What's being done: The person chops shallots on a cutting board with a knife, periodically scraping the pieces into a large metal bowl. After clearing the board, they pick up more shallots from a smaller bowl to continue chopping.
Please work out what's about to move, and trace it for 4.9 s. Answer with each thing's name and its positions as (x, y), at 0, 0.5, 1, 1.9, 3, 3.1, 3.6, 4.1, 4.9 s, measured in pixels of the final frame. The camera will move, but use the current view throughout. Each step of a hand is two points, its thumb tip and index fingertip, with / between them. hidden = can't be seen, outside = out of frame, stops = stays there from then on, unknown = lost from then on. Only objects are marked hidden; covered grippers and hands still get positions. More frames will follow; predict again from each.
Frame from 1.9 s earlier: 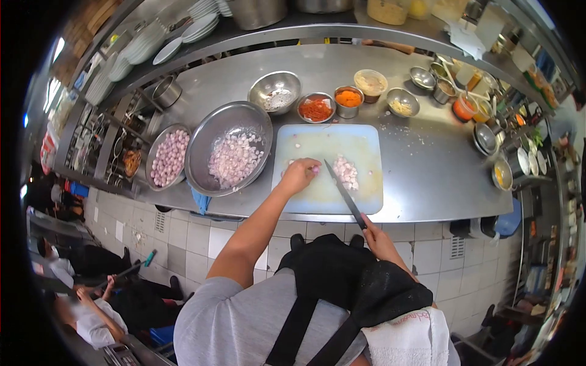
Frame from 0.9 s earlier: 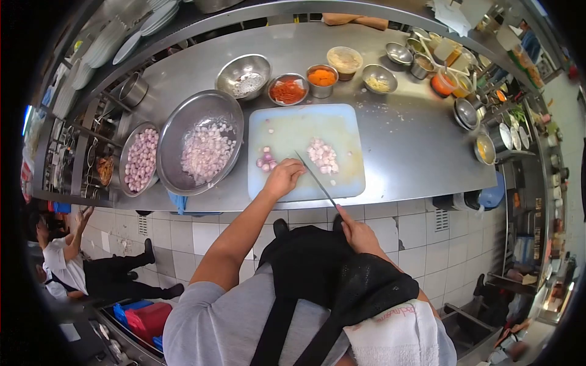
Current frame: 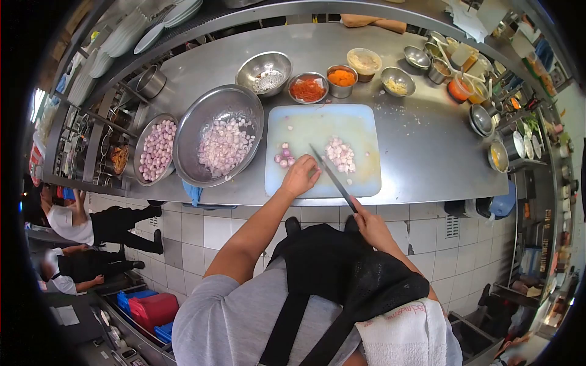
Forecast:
yellow-handled knife: (341, 188) (372, 189) (405, 193) (346, 184) (318, 179) (336, 183) (367, 190) (378, 166) (380, 167)
small peeled shallot: (290, 127) (290, 127) (290, 127) (290, 127) (290, 127) (290, 127) (290, 127) (292, 122) (329, 155)
left hand: (316, 169)/(317, 164) (359, 190)/(364, 176) (351, 180)/(345, 148) (347, 144)/(346, 135) (182, 109)/(188, 110) (184, 112)/(188, 112) (210, 129)/(209, 130) (290, 127)/(295, 121) (332, 152)/(331, 148)
right hand: (356, 214)/(354, 194) (385, 215)/(388, 197) (416, 220)/(420, 206) (349, 198)/(344, 198) (329, 220)/(328, 207) (341, 224)/(341, 211) (373, 221)/(371, 219) (391, 186)/(386, 187) (398, 189)/(394, 175)

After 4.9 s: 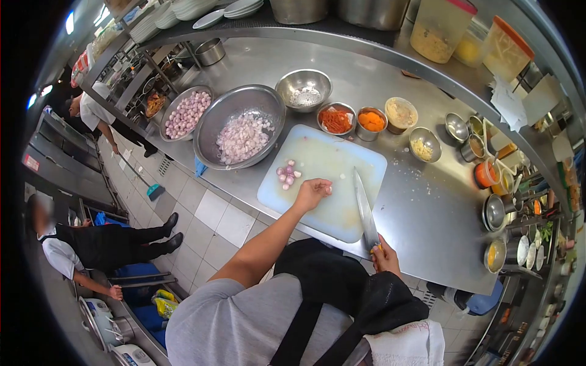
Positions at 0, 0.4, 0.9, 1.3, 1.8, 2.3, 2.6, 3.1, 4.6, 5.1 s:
yellow-handled knife: (367, 220) (354, 230) (351, 233) (355, 233) (356, 236) (356, 237) (357, 236) (361, 238) (336, 237) (332, 238)
left hand: (329, 187)/(330, 182) (325, 192)/(324, 190) (327, 195)/(326, 191) (328, 194)/(329, 192) stops
right hand: (374, 247)/(377, 233) (367, 256)/(369, 243) (365, 261)/(367, 248) (371, 264)/(373, 248) (371, 267)/(374, 251) (370, 266)/(373, 250) (370, 267)/(373, 250) (374, 269)/(377, 250) (334, 273)/(346, 256) (328, 273)/(341, 256)

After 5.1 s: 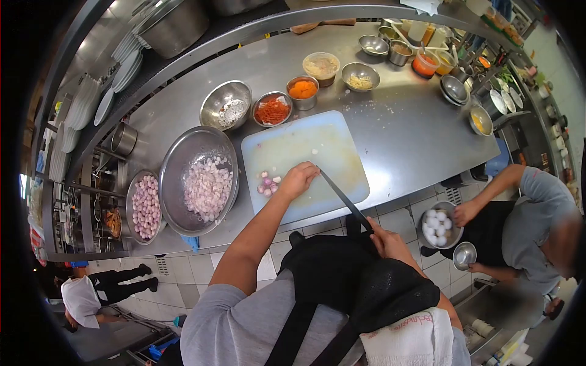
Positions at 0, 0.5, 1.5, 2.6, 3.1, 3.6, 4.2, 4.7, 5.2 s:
yellow-handled knife: (351, 206) (351, 206) (353, 170) (309, 205) (316, 185) (344, 195) (349, 186) (347, 185) (340, 198)
left hand: (316, 172)/(318, 171) (314, 172)/(317, 171) (302, 172)/(299, 158) (279, 159)/(272, 144) (184, 178)/(178, 168) (274, 179)/(274, 178) (319, 180)/(315, 173) (319, 179)/(319, 168) (313, 177)/(317, 176)
right hand: (372, 236)/(370, 214) (374, 236)/(371, 215) (378, 196)/(372, 179) (320, 229)/(318, 211) (327, 227)/(329, 206) (356, 227)/(358, 208) (372, 206)/(367, 190) (368, 209)/(363, 188) (362, 231)/(357, 208)

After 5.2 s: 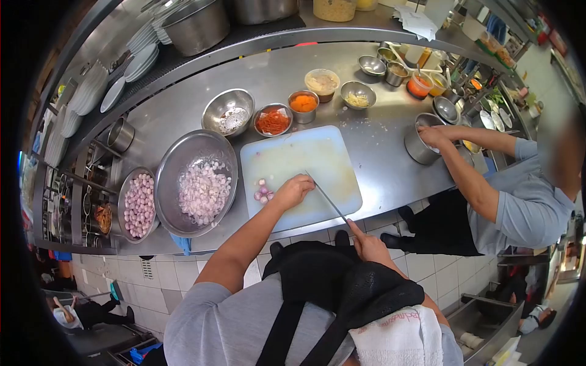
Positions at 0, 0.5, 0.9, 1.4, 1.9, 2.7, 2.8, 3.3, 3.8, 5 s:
yellow-handled knife: (335, 208) (330, 199) (330, 197) (331, 198) (331, 199) (347, 189) (349, 186) (338, 181) stops
left hand: (309, 187)/(314, 186) (310, 190)/(312, 188) (310, 189)/(313, 186) (310, 190)/(312, 187) (310, 191)/(312, 188) (310, 193)/(313, 188) (310, 192)/(313, 188) (311, 194)/(315, 187) (309, 196)/(314, 188) (331, 185)/(329, 168)
right hand: (355, 239)/(351, 217) (352, 227)/(346, 207) (354, 224)/(346, 203) (357, 222)/(347, 203) (359, 222)/(349, 203) (365, 221)/(362, 201) (366, 218)/(365, 200) (382, 247)/(384, 238) (373, 286)/(373, 283) (355, 213)/(356, 195)

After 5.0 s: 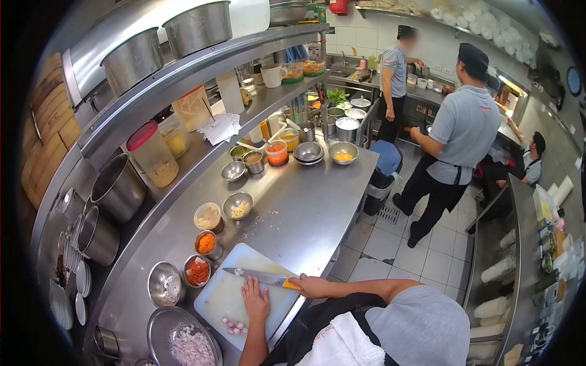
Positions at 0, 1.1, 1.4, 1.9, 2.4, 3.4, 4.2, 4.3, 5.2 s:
yellow-handled knife: (270, 278) (296, 295) (271, 318) (231, 335) (280, 283) (284, 290) (290, 286) (291, 285) (280, 291)
peeled shallot: hidden hidden hidden hidden hidden (236, 314) (258, 298) (256, 299) (257, 291)
left hand: (267, 287)/(256, 276) (243, 291)/(238, 283) (251, 285)/(242, 277) (153, 330)/(141, 325) (227, 324)/(222, 323) (240, 314)/(233, 308) (261, 299)/(252, 294) (258, 299)/(252, 293) (258, 293)/(258, 291)
right hand: (300, 290)/(288, 279) (314, 313)/(311, 308) (290, 334)/(287, 326) (264, 338)/(252, 328) (309, 297)/(302, 287) (308, 308)/(304, 296) (320, 299)/(310, 289) (321, 295)/(311, 287) (311, 296)/(294, 287)

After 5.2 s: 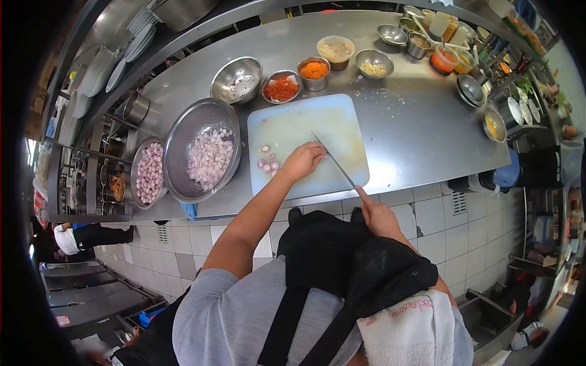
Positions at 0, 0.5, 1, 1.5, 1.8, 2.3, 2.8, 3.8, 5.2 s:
yellow-handled knife: (343, 172) (340, 171) (339, 173) (346, 174) (342, 170) (335, 174) (334, 174) (343, 170) (347, 184)
right hand: (363, 205)/(359, 183) (357, 206)/(355, 184) (357, 207)/(356, 184) (362, 205)/(361, 182) (359, 207)/(359, 185) (355, 210)/(353, 188) (353, 209)/(350, 187) (359, 204)/(357, 181) (365, 220)/(366, 198)

